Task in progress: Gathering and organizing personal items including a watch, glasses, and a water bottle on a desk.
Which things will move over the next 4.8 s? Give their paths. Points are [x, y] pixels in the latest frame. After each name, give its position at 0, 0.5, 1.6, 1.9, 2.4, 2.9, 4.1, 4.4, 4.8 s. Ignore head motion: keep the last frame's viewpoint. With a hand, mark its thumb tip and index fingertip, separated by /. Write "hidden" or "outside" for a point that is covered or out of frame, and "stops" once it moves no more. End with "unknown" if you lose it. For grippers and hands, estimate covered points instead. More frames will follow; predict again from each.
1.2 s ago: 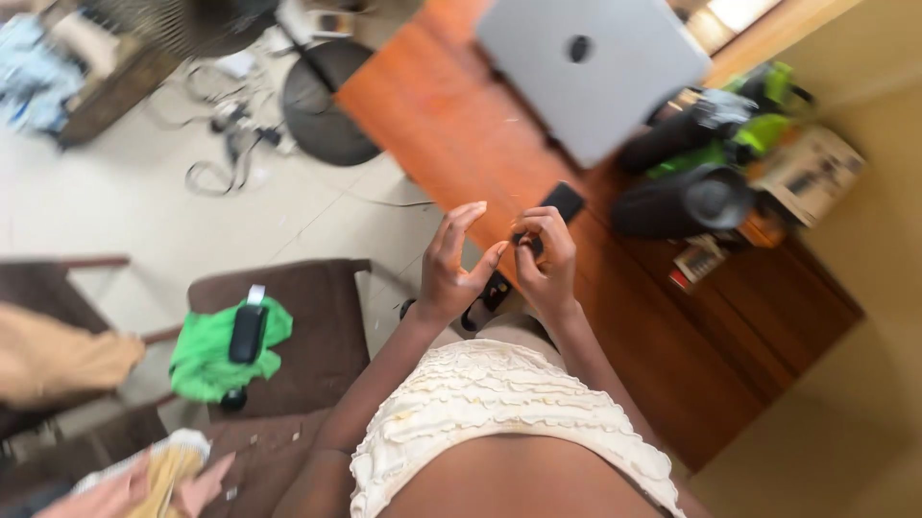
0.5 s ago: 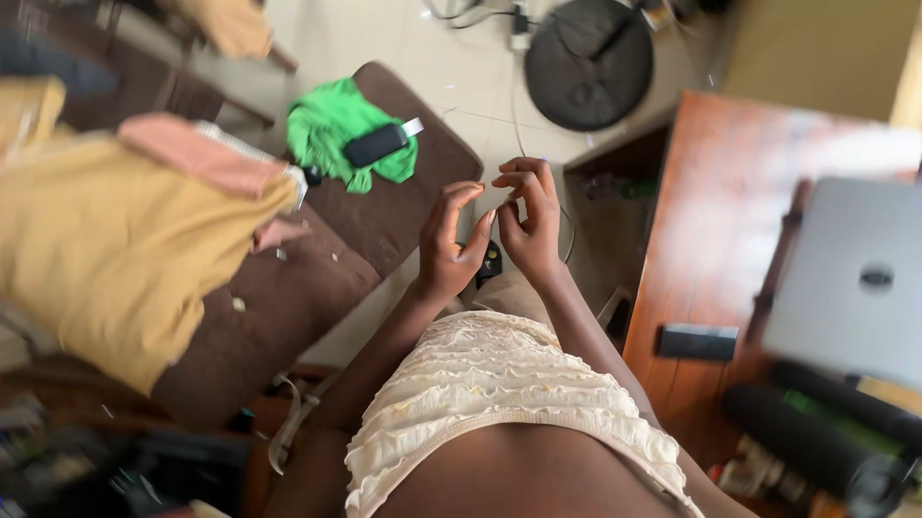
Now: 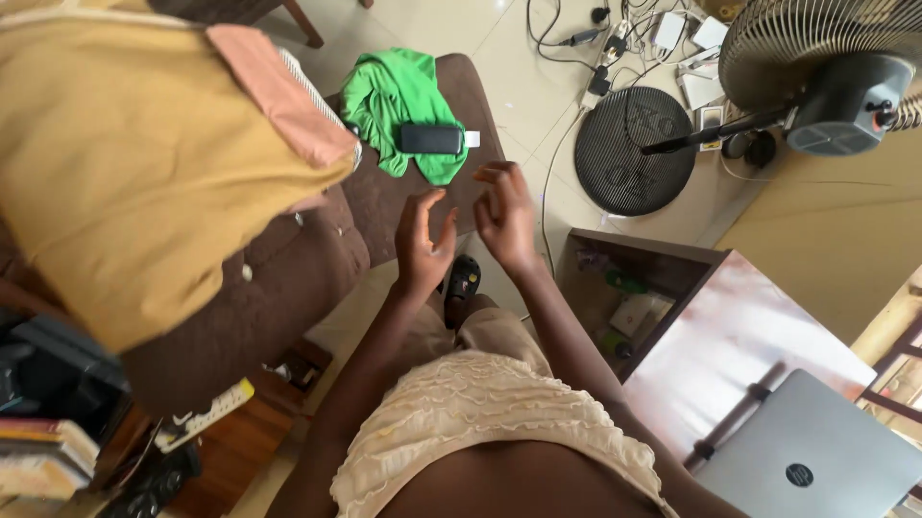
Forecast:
black rectangular power bank: [431, 138] [423, 130] [504, 220] [564, 257] [614, 358] [637, 496] outside outside outside
left hand: [453, 213]/[442, 194] [425, 143]/[407, 112] [515, 253]/[502, 202] [565, 310]/[582, 254] [639, 421]/[696, 383] outside outside outside outside
right hand: [492, 198]/[484, 175] [439, 136]/[431, 92] [536, 254]/[556, 190] [589, 328]/[650, 262] [658, 460]/[734, 479] outside outside outside outside

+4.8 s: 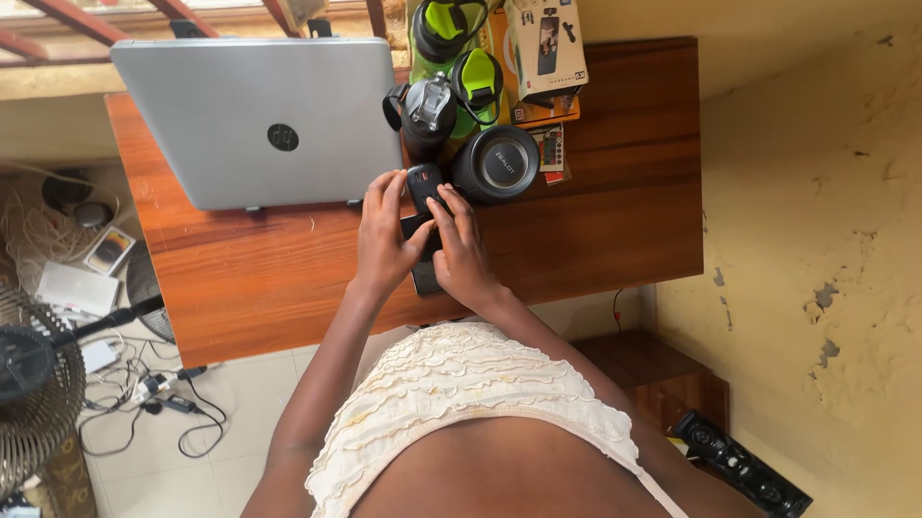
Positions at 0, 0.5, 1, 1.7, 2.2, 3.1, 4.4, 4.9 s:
small black earbud case: outside outside outside outside outside hidden outside [378, 479]
left hand: [430, 224]/[403, 171] [412, 279]/[393, 260] [345, 458]/[319, 462] outside outside outside outside outside
right hand: [446, 246]/[432, 198] [430, 284]/[404, 270] [351, 444]/[320, 456] outside outside outside outside outside

